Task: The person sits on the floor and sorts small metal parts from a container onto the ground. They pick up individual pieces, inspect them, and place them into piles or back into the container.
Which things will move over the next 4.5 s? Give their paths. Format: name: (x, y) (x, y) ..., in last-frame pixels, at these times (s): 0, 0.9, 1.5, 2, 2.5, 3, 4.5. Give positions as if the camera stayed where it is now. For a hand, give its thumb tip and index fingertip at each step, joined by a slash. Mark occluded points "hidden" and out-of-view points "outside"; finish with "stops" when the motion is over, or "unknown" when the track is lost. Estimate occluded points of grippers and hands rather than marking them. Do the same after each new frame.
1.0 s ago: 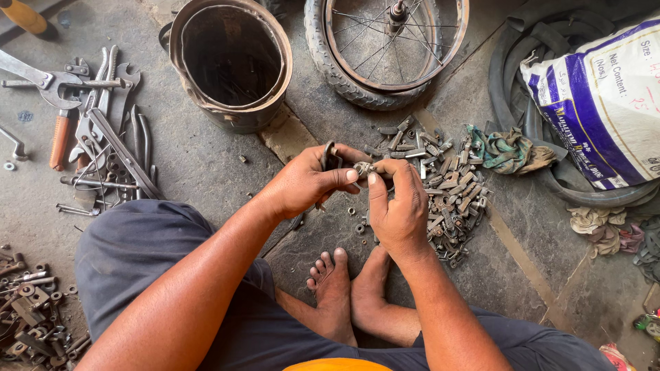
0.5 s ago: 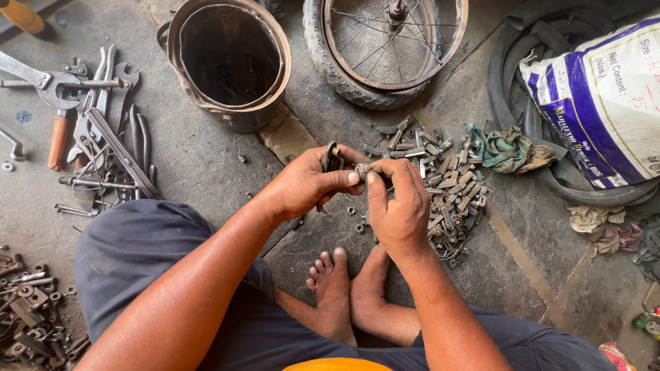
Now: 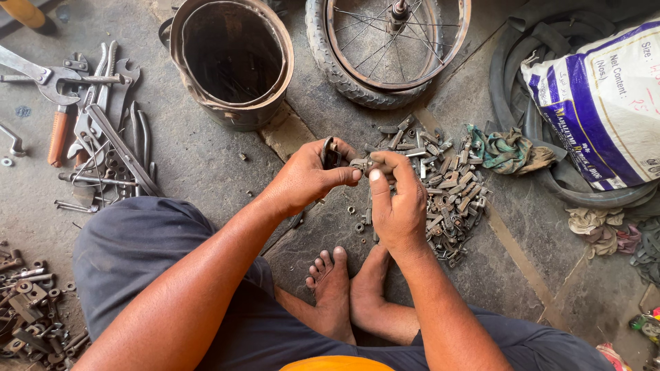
dark curved metal bracket: (329, 154) (207, 81) (168, 73) (188, 74) (210, 81) (288, 143) (289, 158)
small metal clamp bolt: (363, 165) (253, 219) (258, 154) hidden hidden hidden (202, 174)
left hand: (360, 177)/(356, 166) (230, 92)/(242, 65) (192, 79)/(206, 60) (216, 82)/(228, 67) (239, 94)/(251, 84) (287, 153)/(286, 144) (288, 169)/(290, 161)
right hand: (374, 172)/(375, 157) (253, 217)/(254, 211) (250, 173)/(249, 158) (244, 184)/(238, 179) (224, 218)/(221, 217) (308, 220)/(318, 204) (350, 219)/(361, 207)

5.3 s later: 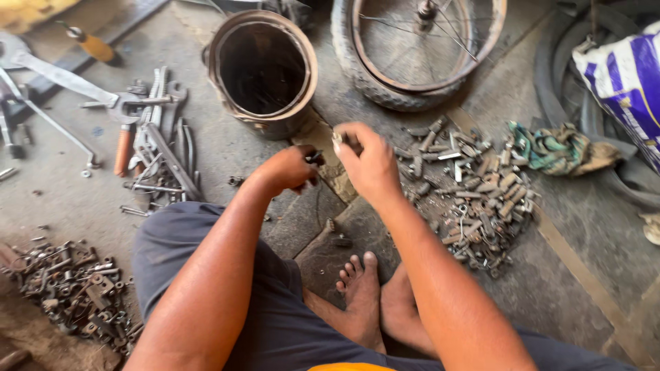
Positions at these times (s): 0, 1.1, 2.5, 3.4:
dark curved metal bracket: (312, 158) (277, 78) hidden hidden
bent silver metal bracket: (457, 275) (457, 275) (465, 274) (345, 108)
left hand: (316, 172)/(319, 163) (263, 73)/(255, 47) (316, 81)/(308, 88) (374, 147)/(354, 149)
right hand: (339, 144)/(338, 132) (475, 228)/(475, 222) (485, 283)/(485, 279) (368, 104)/(373, 99)

